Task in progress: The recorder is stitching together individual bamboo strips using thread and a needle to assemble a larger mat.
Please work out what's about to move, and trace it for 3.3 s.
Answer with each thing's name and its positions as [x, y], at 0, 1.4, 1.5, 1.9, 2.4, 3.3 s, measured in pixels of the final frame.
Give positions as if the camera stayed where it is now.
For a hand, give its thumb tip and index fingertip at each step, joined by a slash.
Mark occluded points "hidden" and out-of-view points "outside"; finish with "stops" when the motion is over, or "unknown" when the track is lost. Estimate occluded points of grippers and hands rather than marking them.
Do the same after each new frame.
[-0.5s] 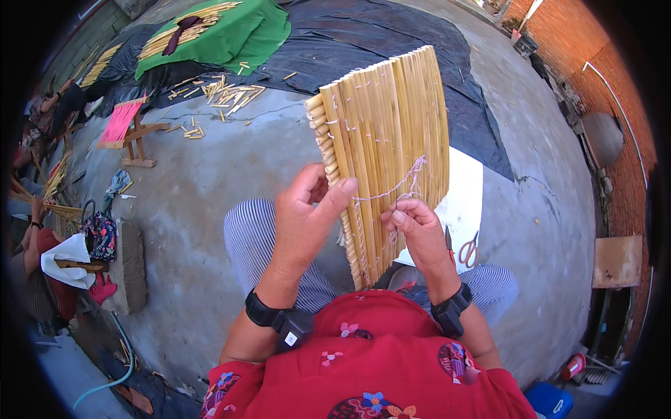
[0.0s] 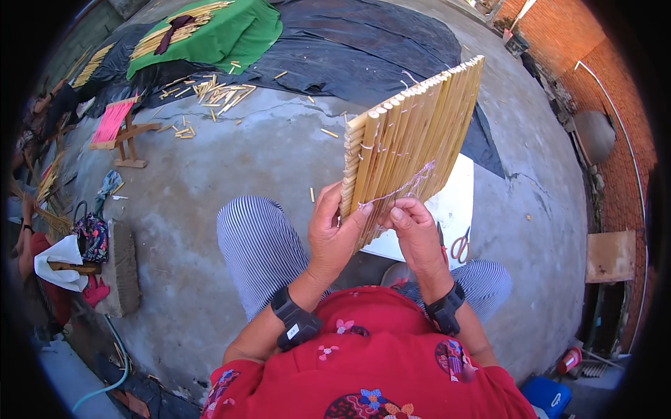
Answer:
stitched bamboo strip mat: [407, 147] [376, 145] [375, 145] [374, 145] [381, 149] [422, 169]
needle with pale pink thread: [390, 208] [349, 174] [349, 175] [349, 174] [355, 180] [407, 219]
left hand: [365, 207]/[350, 181] [337, 176]/[325, 157] [336, 175]/[325, 157] [337, 175]/[325, 157] [344, 186]/[328, 170] [388, 233]/[367, 205]
right hand: [394, 212]/[391, 205] [366, 181]/[359, 170] [365, 182]/[359, 170] [365, 181]/[360, 170] [374, 189]/[369, 178] [421, 241]/[412, 218]

